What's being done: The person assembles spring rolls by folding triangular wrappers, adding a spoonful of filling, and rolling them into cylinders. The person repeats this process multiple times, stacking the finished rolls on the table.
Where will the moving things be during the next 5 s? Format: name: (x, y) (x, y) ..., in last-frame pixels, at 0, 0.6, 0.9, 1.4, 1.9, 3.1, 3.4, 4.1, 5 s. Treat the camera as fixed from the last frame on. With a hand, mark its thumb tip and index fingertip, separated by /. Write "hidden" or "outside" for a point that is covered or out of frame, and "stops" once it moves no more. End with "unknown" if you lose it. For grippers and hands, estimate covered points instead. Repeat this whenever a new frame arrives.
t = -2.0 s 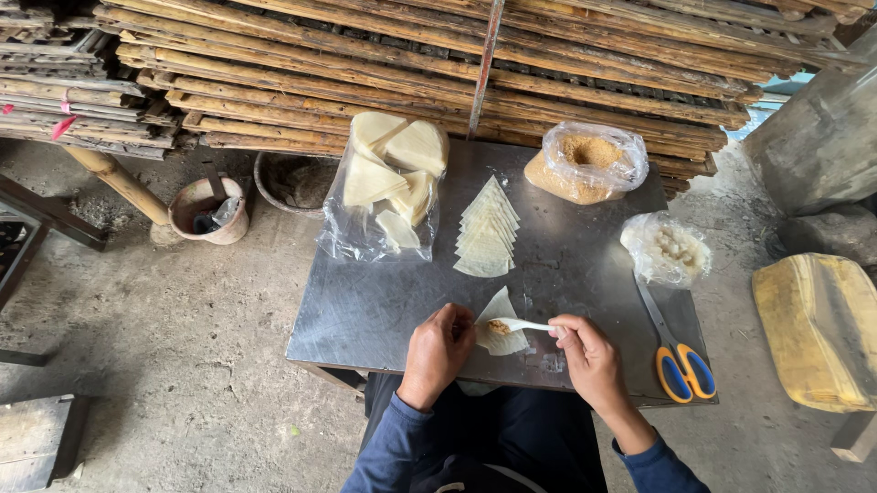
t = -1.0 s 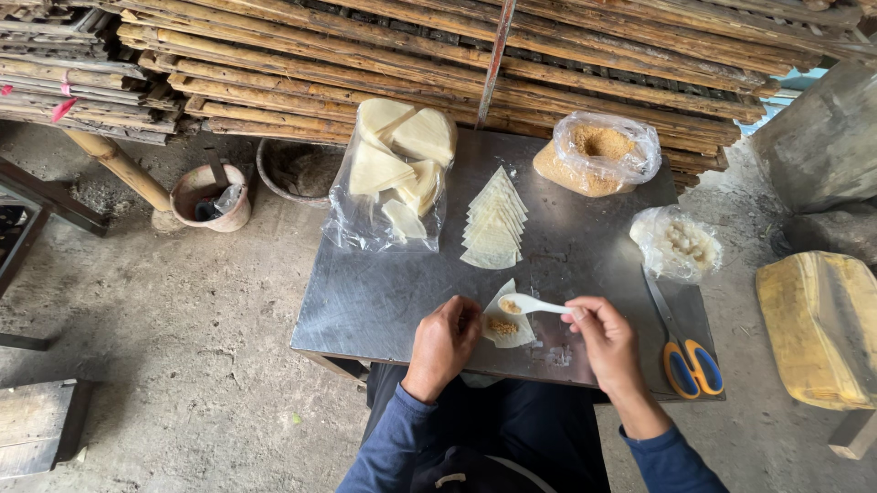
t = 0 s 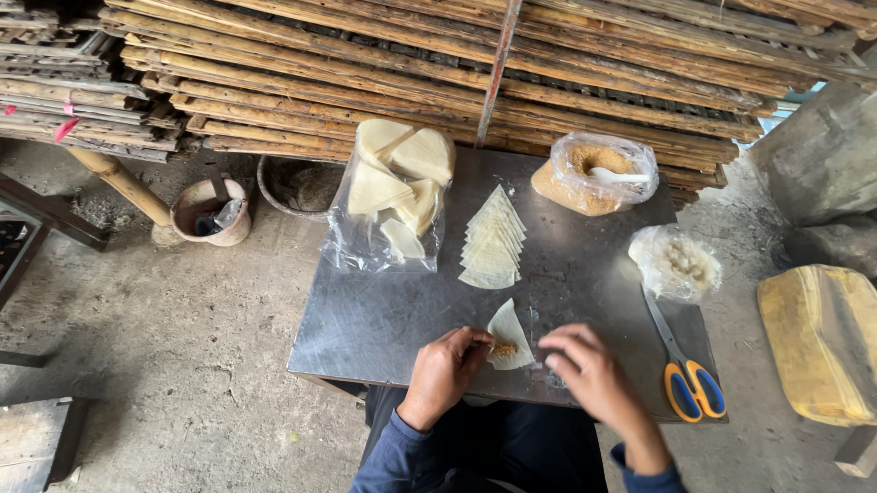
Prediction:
triangular spring roll wrapper: (508, 338) (503, 334) (501, 334) (502, 323) (502, 320) (505, 313) stops
left hand: (485, 351)/(487, 339) (490, 354)/(493, 345) (491, 355)/(494, 345) (494, 353)/(496, 341) (497, 347)/(497, 337) (495, 332)/(494, 326) (498, 336)/(492, 327) (493, 323)/(489, 319) (492, 317)/(489, 308)
right hand: (551, 354)/(549, 340) (528, 353)/(523, 344) (526, 348)/(519, 336) (505, 355)/(505, 343) (509, 353)/(506, 340) (504, 342)/(504, 333) (505, 339)/(505, 330) (503, 335)/(506, 326) (509, 324)/(508, 314)

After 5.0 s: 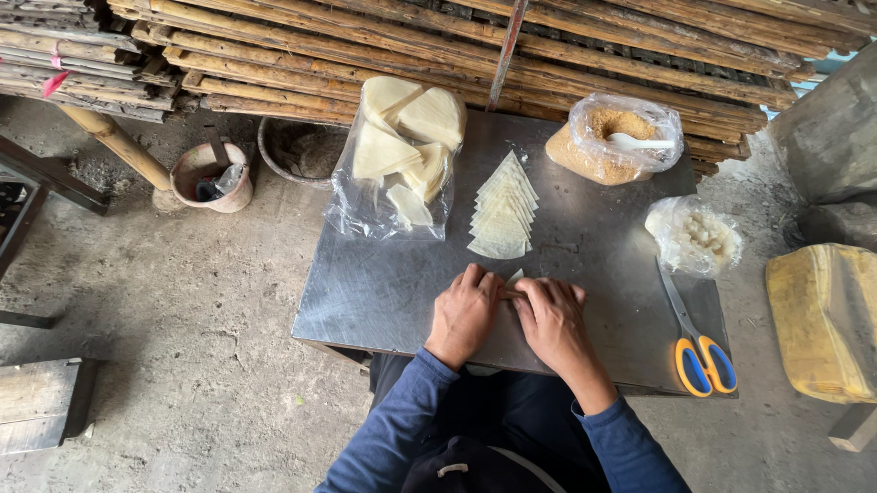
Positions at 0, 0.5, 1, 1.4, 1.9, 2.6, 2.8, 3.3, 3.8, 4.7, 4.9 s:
triangular spring roll wrapper: (511, 285) (513, 285) (514, 303) (506, 290) (503, 300) (515, 279) (522, 266) (516, 261) (491, 382) hidden hidden
triangular spring roll wrapper: hidden hidden hidden hidden hidden hidden (496, 239) (496, 239) (496, 239) (491, 218) (512, 230)
left hand: (499, 292)/(496, 283) (503, 291)/(500, 283) (500, 316)/(501, 302) (490, 294)/(490, 274) (485, 292)/(485, 273) (485, 290)/(485, 272) (484, 291)/(484, 274) (469, 251)/(461, 243) (474, 247)/(466, 245) (487, 238)/(481, 232) (481, 230)/(477, 224)
right hand: (516, 300)/(515, 290) (519, 296)/(519, 285) (520, 319)/(521, 308) (501, 313)/(518, 270) (493, 341)/(518, 291) (518, 291)/(529, 258) (553, 279)/(550, 258) (523, 268)/(528, 262) (503, 386)/(506, 385) (495, 245)/(502, 238) (522, 227)/(522, 223)

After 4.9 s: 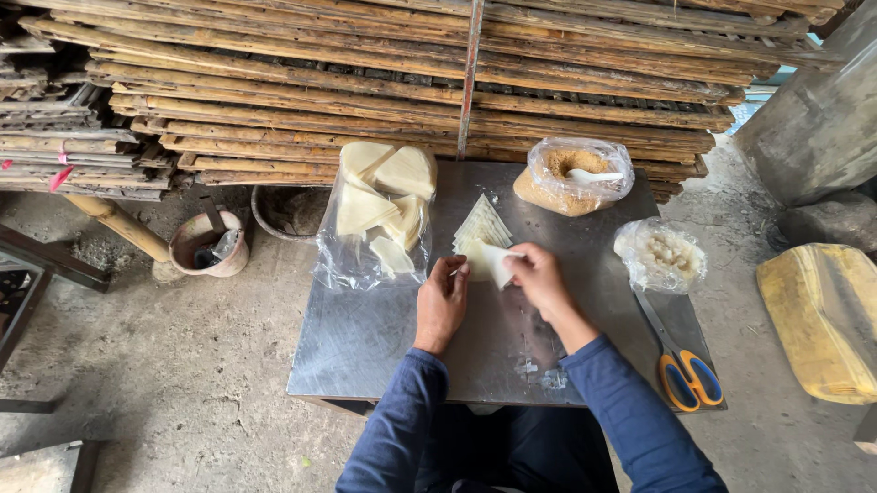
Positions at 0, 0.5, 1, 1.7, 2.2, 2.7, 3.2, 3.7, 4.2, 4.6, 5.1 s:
white plastic spoon: (593, 177) (593, 177) (593, 177) (581, 179) (603, 166) (525, 293) (497, 334) (498, 331) (497, 334) (566, 260) (590, 178)
triangular spring roll wrapper: (496, 263) (493, 292) (489, 329) stops
left hand: (465, 267)/(461, 262) (470, 293)/(472, 293) (473, 334)/(460, 314) (472, 340)/(467, 326) (468, 339)/(460, 324) (464, 339)/(456, 329) (460, 338)/(453, 326) stops
right hand: (505, 259)/(505, 255) (528, 289)/(530, 285) (525, 298)/(530, 280) (601, 180)/(597, 175) (627, 172)/(622, 171) (558, 297)/(549, 293) (530, 337)/(522, 326) (533, 336)/(528, 327) (534, 341)/(527, 331) (600, 269)/(594, 262) (595, 191)/(610, 174)

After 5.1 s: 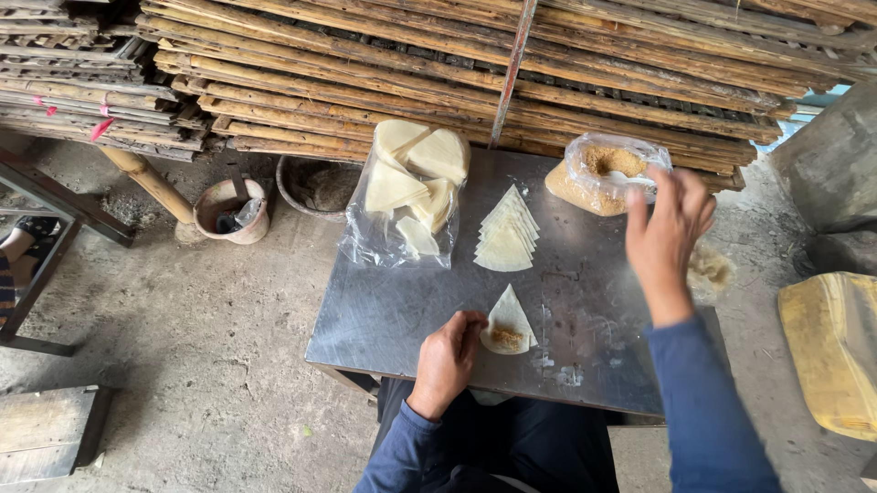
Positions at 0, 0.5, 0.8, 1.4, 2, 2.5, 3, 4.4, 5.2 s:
triangular spring roll wrapper: (507, 325) (507, 323) (509, 321) (507, 308) (507, 307) (508, 309) (508, 307) (522, 316) (522, 310)
left hand: (477, 327)/(479, 319) (494, 336)/(491, 327) (495, 336)/(495, 327) (504, 338)/(501, 325) (505, 354)/(508, 328) (497, 336)/(504, 323) (503, 334)/(506, 321) (509, 340)/(510, 328) (509, 322)/(508, 315)
right hand: (634, 192)/(651, 176) (534, 344)/(532, 336) (533, 340)/(533, 334) (520, 336)/(517, 323) (516, 356)/(513, 331) (513, 349)/(511, 331) (511, 343)/(511, 322) (518, 341)/(521, 334) (515, 336)/(518, 321)

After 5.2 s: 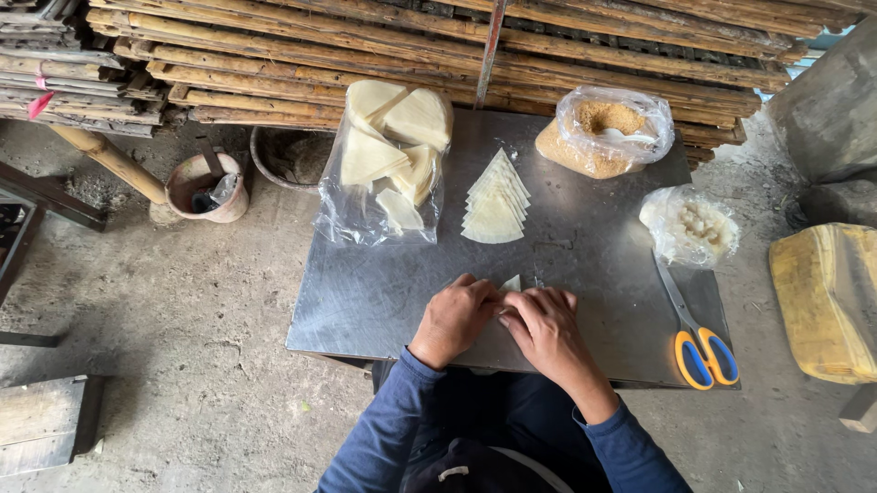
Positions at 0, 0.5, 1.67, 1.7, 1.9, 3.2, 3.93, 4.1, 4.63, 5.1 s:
triangular spring roll wrapper: (510, 290) (508, 290) (503, 271) (503, 274) (501, 299) (508, 287) (513, 304) (515, 306) (501, 421) hidden
left hand: (496, 303)/(495, 296) (499, 295)/(494, 287) (485, 279)/(483, 269) (485, 279)/(483, 269) (483, 276)/(481, 268) (500, 291)/(499, 273) (501, 294)/(496, 296) (502, 297)/(495, 301) (479, 278)/(490, 293) (483, 279)/(488, 293)
right hand: (503, 318)/(506, 302) (509, 310)/(512, 294) (496, 302)/(520, 248) (496, 307)/(520, 251) (482, 363)/(512, 299) (512, 307)/(515, 281) (505, 320)/(516, 292) (508, 319)/(521, 292) (509, 421)/(511, 408) (522, 385)/(525, 371)

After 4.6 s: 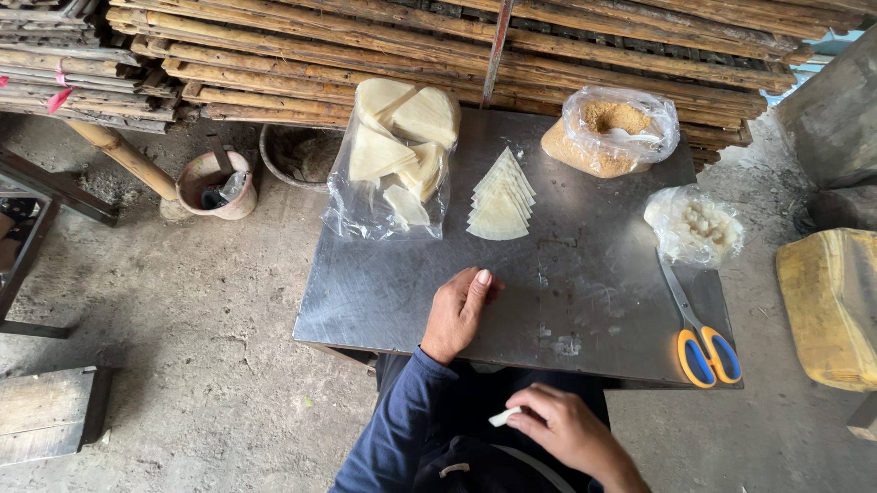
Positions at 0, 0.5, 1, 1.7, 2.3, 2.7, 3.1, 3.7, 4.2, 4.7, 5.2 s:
triangular spring roll wrapper: (497, 219) (497, 219) (497, 219) (490, 206) (539, 193) (527, 242) (509, 282) (511, 290) stops
left hand: (485, 273)/(496, 289) (489, 274)/(494, 288) (457, 256)/(466, 247) (452, 258)/(460, 251) (457, 260)/(463, 254) (470, 264)/(473, 264) (489, 282)/(477, 277) (489, 292)/(482, 286) stops
right hand: (513, 416)/(515, 404) (526, 383)/(529, 369) (539, 340)/(536, 327) (490, 237)/(486, 228) (565, 185)/(565, 188) (538, 252)/(542, 250) (511, 307)/(508, 295) (640, 141)/(641, 137) (653, 132)/(652, 135) (648, 139)/(650, 140) (657, 145)/(651, 143)

